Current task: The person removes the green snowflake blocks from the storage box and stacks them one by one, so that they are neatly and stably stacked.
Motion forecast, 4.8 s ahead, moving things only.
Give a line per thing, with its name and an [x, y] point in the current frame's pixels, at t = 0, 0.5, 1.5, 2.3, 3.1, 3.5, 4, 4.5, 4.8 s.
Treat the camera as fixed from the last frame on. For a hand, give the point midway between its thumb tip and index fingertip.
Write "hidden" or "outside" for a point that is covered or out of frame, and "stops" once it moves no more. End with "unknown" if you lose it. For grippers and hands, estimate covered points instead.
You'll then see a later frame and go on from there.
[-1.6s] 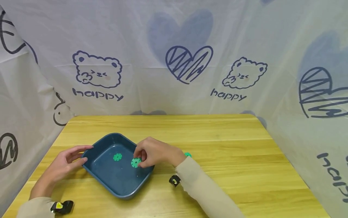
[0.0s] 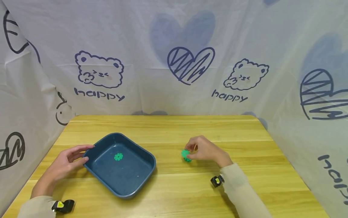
right hand: [184, 152] [187, 154] [186, 155] [186, 155] [186, 153] [176, 147] [151, 147] [131, 154] [123, 159]

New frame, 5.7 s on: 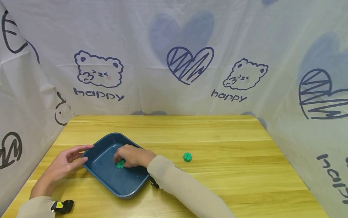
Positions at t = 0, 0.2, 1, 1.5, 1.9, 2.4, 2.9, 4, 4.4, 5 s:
green snowflake block: [121, 164] [121, 165] [124, 168] [138, 160] [166, 152] [183, 153] [188, 155] [188, 155] [187, 155] hidden
right hand: [121, 161] [121, 163] [124, 166] [139, 158] [164, 151] [180, 152] [184, 153] stops

